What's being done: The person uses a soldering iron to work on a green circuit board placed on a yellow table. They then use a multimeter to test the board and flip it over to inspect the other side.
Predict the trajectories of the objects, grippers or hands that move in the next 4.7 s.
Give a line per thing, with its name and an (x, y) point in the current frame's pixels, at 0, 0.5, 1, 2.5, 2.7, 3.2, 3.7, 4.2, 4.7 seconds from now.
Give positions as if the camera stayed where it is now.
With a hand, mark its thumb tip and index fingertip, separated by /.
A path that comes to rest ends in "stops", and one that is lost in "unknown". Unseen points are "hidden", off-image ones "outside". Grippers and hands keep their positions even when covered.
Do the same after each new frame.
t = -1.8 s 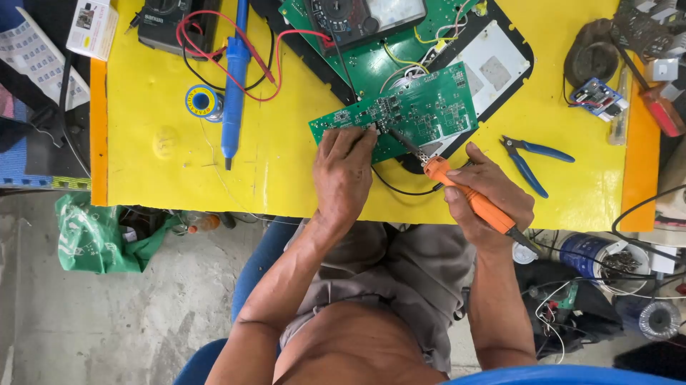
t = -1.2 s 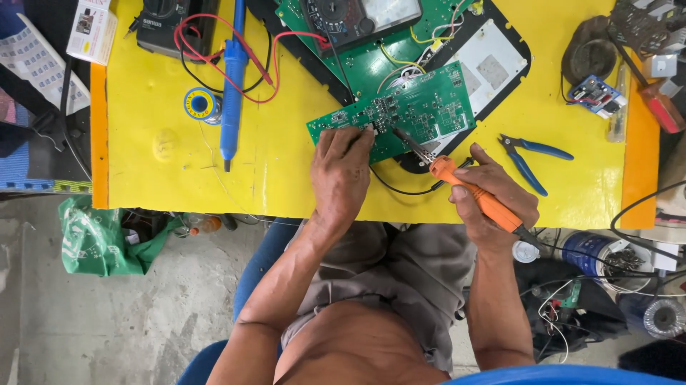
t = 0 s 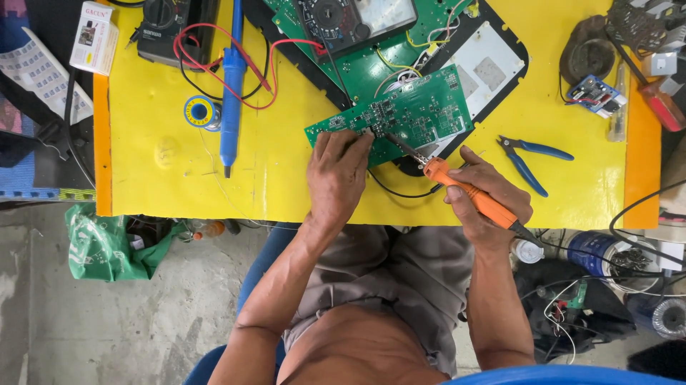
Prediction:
orange soldering iron: (450, 179) (451, 179) (460, 177) (441, 167) (435, 166) (433, 164) (427, 158) (422, 152) (427, 162)
tiny metal component: (371, 130) (371, 130) (377, 132) hidden (364, 146) (367, 143) (380, 158) (395, 175) (395, 182)
left hand: (365, 143)/(369, 140) (360, 146)/(370, 140) (370, 140)/(374, 137) (352, 156)/(352, 151) (361, 155)/(360, 149) (365, 148)/(362, 144) (369, 152)/(366, 144) (395, 188)/(389, 171) (392, 198)/(388, 189)
right hand: (449, 184)/(453, 174) (448, 185)/(454, 175) (463, 185)/(466, 172) (430, 189)/(440, 170) (426, 189)/(434, 170) (423, 185)/(431, 166) (419, 180)/(426, 163) (404, 174)/(426, 155) (405, 183)/(430, 171)

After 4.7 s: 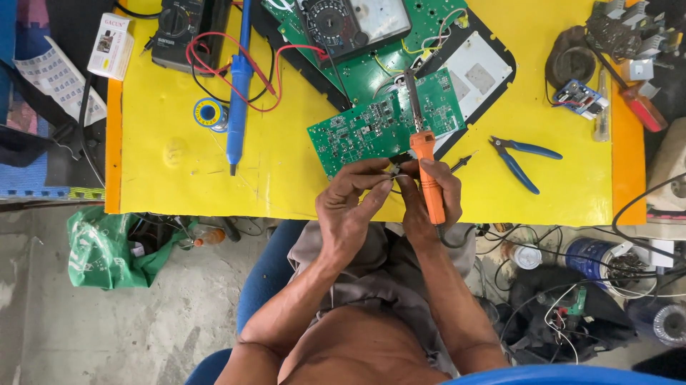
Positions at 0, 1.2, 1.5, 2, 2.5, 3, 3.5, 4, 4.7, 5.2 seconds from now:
orange soldering iron: (424, 154) (465, 203) (459, 217) (456, 217) (418, 179) (453, 218) (454, 226) stops
tiny metal component: (394, 171) (373, 164) (374, 167) (371, 165) (387, 174) (379, 170) (376, 168) stops
left hand: (391, 184)/(388, 175) (369, 176)/(368, 178) (368, 178)/(369, 182) (366, 178)/(365, 180) (382, 187)/(381, 185) (371, 179)/(371, 181) (369, 180)/(365, 184) stops
right hand: (404, 174)/(427, 161) (471, 210)/(472, 203) (466, 218)/(466, 215) (462, 219)/(460, 213) (403, 195)/(411, 180) (453, 229)/(456, 218) (460, 229)/(453, 224) stops

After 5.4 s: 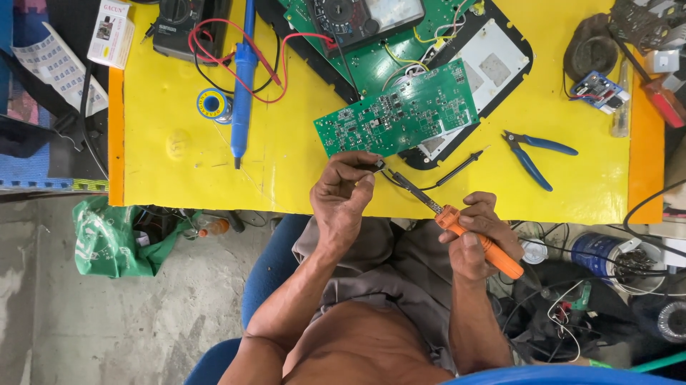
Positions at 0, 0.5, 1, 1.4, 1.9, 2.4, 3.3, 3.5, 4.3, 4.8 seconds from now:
orange soldering iron: (460, 226) (457, 225) (460, 227) (459, 227) (457, 225) (456, 225) (436, 160) (431, 159) (459, 165) (435, 171)
tiny metal component: (379, 164) (381, 164) (382, 165) (381, 164) (384, 164) (384, 165) (396, 165) (400, 170) (430, 181) (408, 186)
left hand: (374, 177)/(369, 181) (374, 178)/(371, 181) (374, 178)/(371, 181) (375, 178)/(372, 181) (375, 178)/(373, 181) (375, 179)/(372, 182) (387, 185)/(385, 187) (390, 191)/(388, 191) (270, 118)/(214, 81) (401, 197)/(404, 183)
right hand: (466, 233)/(458, 225) (464, 230)/(456, 224) (467, 232)/(459, 224) (467, 231)/(458, 224) (464, 231)/(456, 223) (465, 231)/(457, 225) (404, 180)/(434, 158) (402, 177)/(426, 157) (428, 184)/(457, 168) (408, 192)/(429, 174)

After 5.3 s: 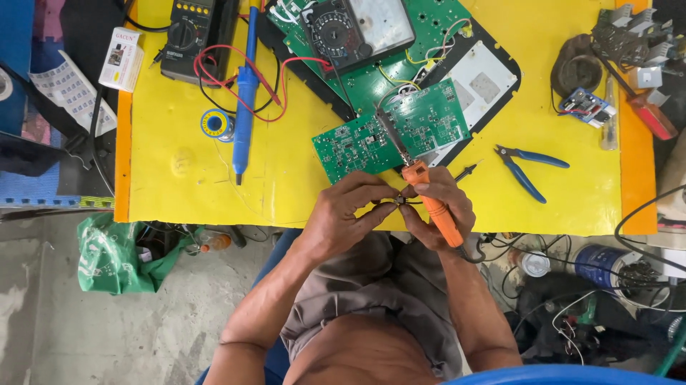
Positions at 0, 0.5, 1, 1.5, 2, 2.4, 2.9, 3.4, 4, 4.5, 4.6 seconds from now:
orange soldering iron: (422, 183) (466, 169) (461, 175) (456, 178) (450, 182) (448, 183) stops
tiny metal component: (399, 199) (375, 144) (375, 143) (375, 141) (376, 138) (375, 136) (376, 135) hidden hidden hidden hidden
left hand: (395, 205)/(398, 193) (371, 151)/(372, 145) (371, 150)/(372, 142) (374, 150)/(374, 144) (374, 147)/(376, 144) stops
right hand: (401, 205)/(418, 189) (443, 191)/(467, 170) (442, 199)/(460, 178) (441, 200)/(454, 179) (443, 200)/(446, 182) (448, 198)/(447, 182) (444, 198)/(439, 184) (450, 198)/(448, 184) (446, 188)/(446, 178) stops

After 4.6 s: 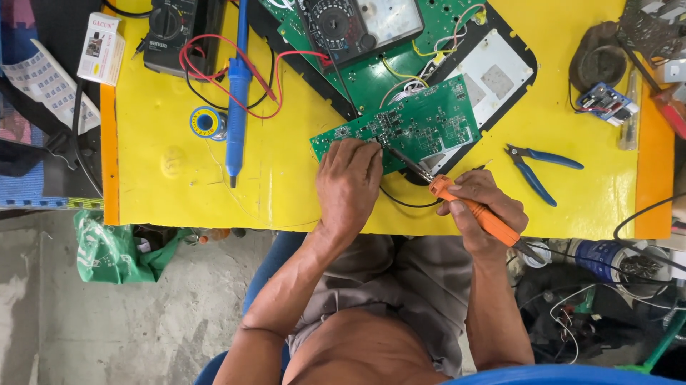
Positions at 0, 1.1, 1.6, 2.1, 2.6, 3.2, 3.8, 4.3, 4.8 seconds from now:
orange soldering iron: (451, 195) (455, 187) (465, 194) (453, 197) (443, 205) (443, 205) (447, 196) (455, 182) (453, 181)
right hand: (452, 199)/(449, 188) (457, 191)/(455, 184) (474, 199)/(469, 192) (458, 199)/(455, 192) (443, 208)/(438, 202) (442, 210)/(440, 202) (450, 197)/(447, 188) (455, 186)/(454, 181) (450, 187)/(448, 178)

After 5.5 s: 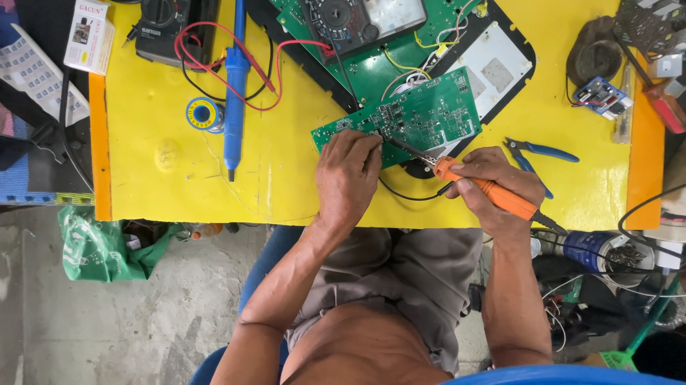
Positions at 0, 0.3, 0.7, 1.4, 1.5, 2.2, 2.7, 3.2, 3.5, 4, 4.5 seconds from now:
orange soldering iron: (459, 174) (459, 174) (455, 180) (515, 111) (511, 104) (501, 123) (504, 123) (511, 121) (513, 118) (505, 117) (503, 118)
right hand: (458, 179)/(454, 169) (461, 179)/(456, 170) (452, 182)/(447, 178) (472, 130)/(506, 108) (474, 127)/(506, 104) (473, 138)/(493, 119) (480, 147)/(499, 129) (483, 142)/(505, 122) (486, 141)/(506, 118) (481, 139)/(500, 120) (480, 140)/(499, 122)

